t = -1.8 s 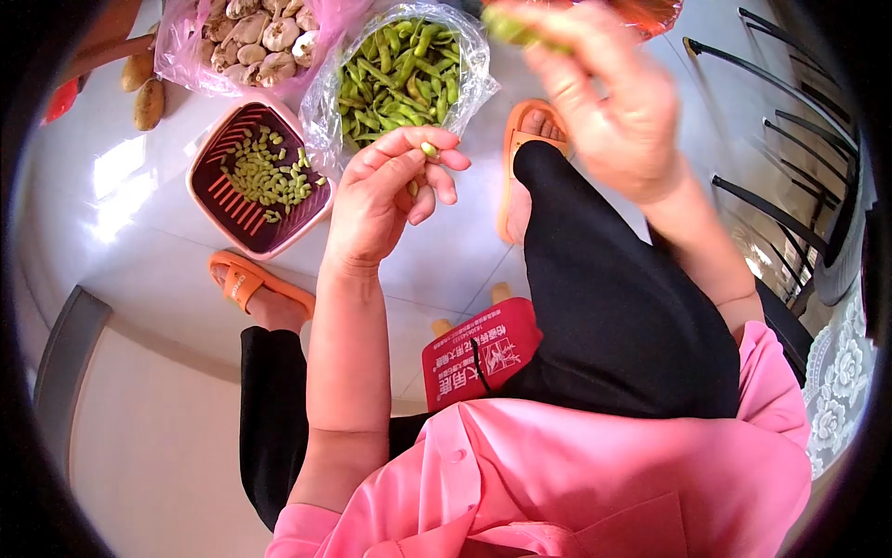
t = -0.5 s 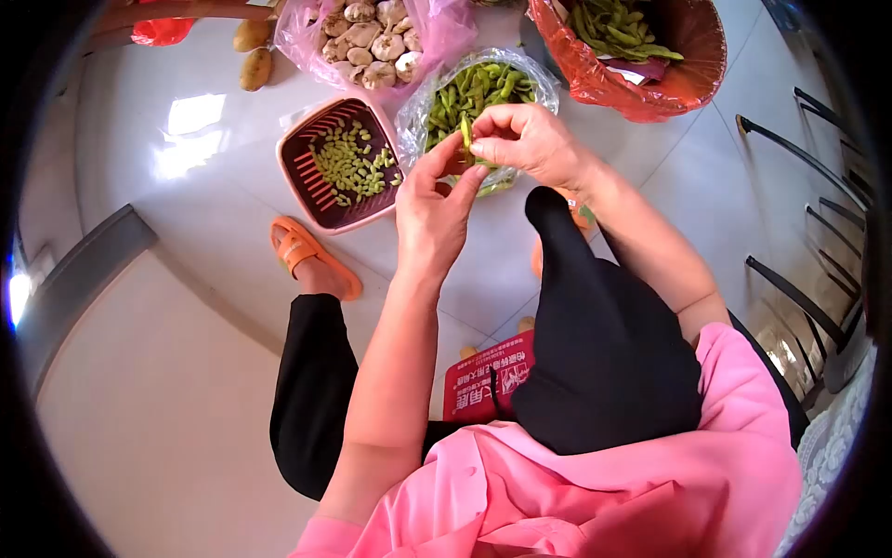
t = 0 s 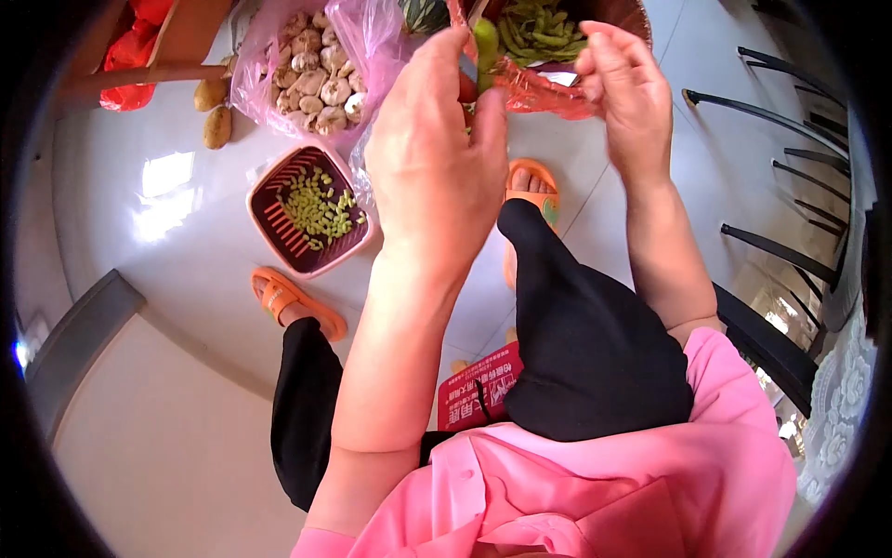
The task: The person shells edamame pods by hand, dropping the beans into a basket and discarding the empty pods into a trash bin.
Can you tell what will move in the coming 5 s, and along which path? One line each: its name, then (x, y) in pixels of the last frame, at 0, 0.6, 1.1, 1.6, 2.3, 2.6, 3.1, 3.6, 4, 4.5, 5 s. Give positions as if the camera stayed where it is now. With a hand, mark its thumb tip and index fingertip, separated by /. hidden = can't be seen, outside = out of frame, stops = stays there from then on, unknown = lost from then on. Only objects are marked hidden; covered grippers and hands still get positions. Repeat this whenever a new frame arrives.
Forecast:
green edamame pod: (485, 50) (474, 94) (475, 112) (467, 150) (471, 161) (468, 168) (469, 183) (462, 193) (462, 192) (476, 170) (487, 173)
left hand: (490, 98)/(462, 39) (487, 126)/(463, 93) (490, 138)/(471, 110) (475, 168)/(459, 154) (466, 166)/(469, 154) (458, 168)/(465, 159) (458, 176)/(468, 169) (451, 186)/(462, 183) (450, 179)/(459, 178) (447, 174)/(456, 168) (461, 181)/(466, 180)
right hand: (598, 40)/(585, 31) (502, 99)/(498, 96) (563, 50)/(568, 46) (480, 158)/(486, 155) (485, 148)/(490, 158) (474, 154)/(475, 159) (480, 172)/(489, 171) (476, 191)/(481, 185) (470, 192)/(480, 185) (476, 173)/(492, 173) (479, 186)/(487, 194)

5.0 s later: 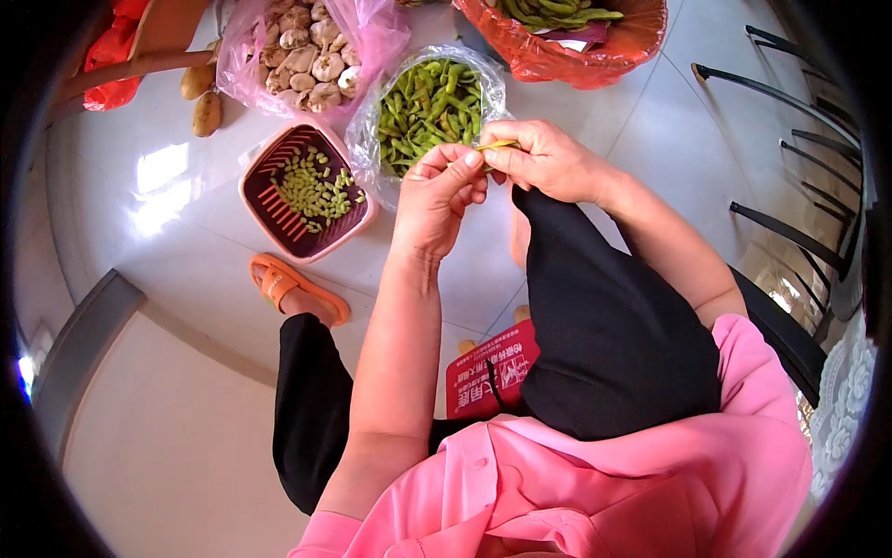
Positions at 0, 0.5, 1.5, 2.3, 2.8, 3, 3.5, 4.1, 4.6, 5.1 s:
green edamame pod: hidden hidden (419, 136) (437, 144) (446, 147) (447, 148) (434, 167) (446, 126) hidden hidden
left hand: (468, 154)/(473, 153) (285, 185)/(298, 169) (420, 157)/(412, 140) (445, 161)/(435, 155) (437, 157)/(442, 149) (440, 158)/(445, 149) (424, 165)/(439, 147) (419, 154)/(437, 140) (290, 166)/(303, 157) (395, 146)/(396, 142)
right hand: (488, 159)/(496, 167) (586, 18)/outside (435, 131)/(435, 122) (448, 151)/(458, 151) (456, 147)/(461, 148) (454, 150)/(460, 144) (448, 166)/(449, 158) (467, 135)/(474, 129) (471, 114)/(477, 98) (443, 134)/(451, 119)

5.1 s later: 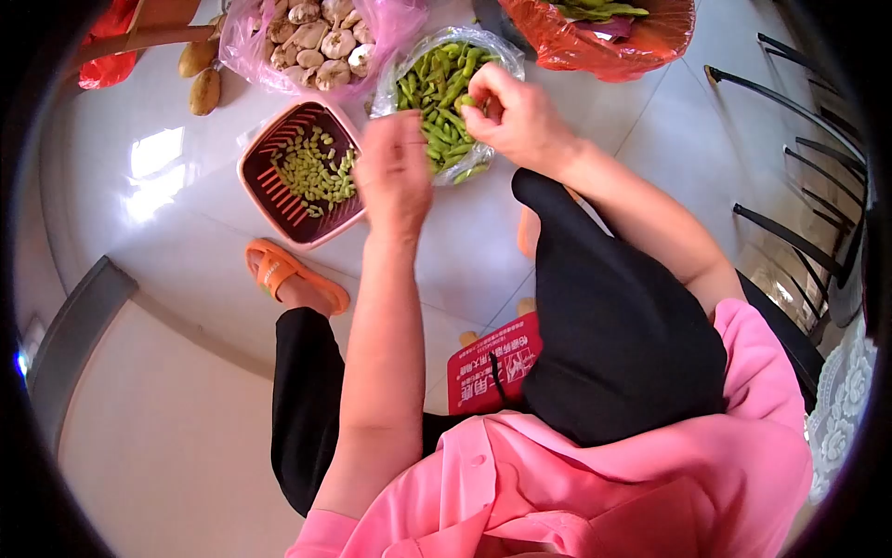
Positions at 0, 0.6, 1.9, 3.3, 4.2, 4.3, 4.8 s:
green edamame pod: (466, 105) (436, 109) (473, 125) (472, 144) (455, 140) (459, 138) (467, 146)
left hand: (416, 125)/(417, 122) (426, 125)/(420, 119) (476, 139)/(470, 129) (453, 130)/(456, 125) (429, 124)/(460, 104) (435, 121)/(467, 101) (441, 125)/(474, 108)
right hand: (467, 116)/(475, 101) (460, 125)/(464, 131) (485, 128)/(493, 132) (477, 148)/(484, 161) (466, 167)/(473, 156) (474, 156)/(483, 144) (472, 157)/(483, 144)

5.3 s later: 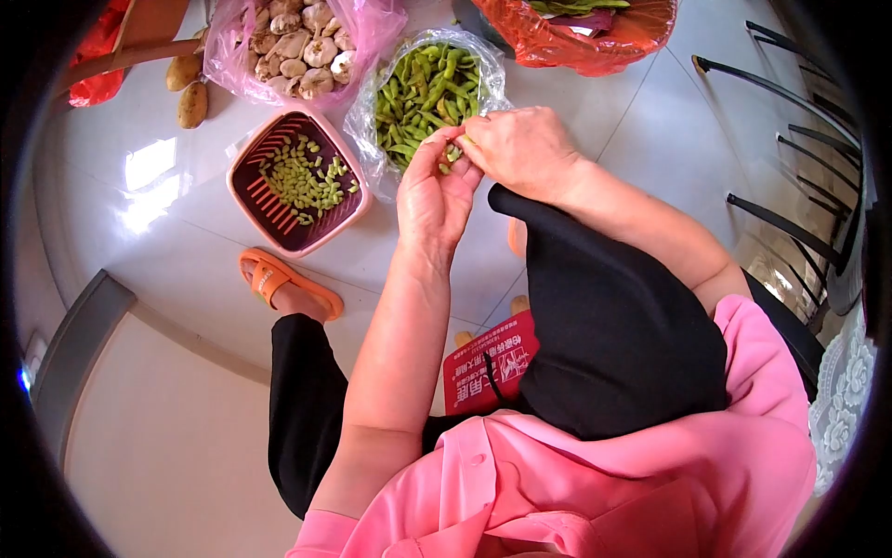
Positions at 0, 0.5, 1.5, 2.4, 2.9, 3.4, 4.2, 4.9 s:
green edamame pod: hidden hidden (427, 124) (448, 137) (443, 134) (450, 138) (443, 136) (444, 142)
left hand: (436, 134)/(452, 127) (265, 158)/(283, 156) (415, 137)/(423, 137) (456, 151)/(440, 144) (456, 148)/(437, 144) (460, 153)/(446, 151) (448, 137)/(446, 129) (431, 143)/(433, 125)
right hand: (468, 144)/(483, 138) outside (439, 121)/(438, 122) (460, 140)/(465, 145) (459, 137)/(463, 142) (466, 141)/(471, 144) (460, 143)/(469, 137) (457, 157)/(472, 154)

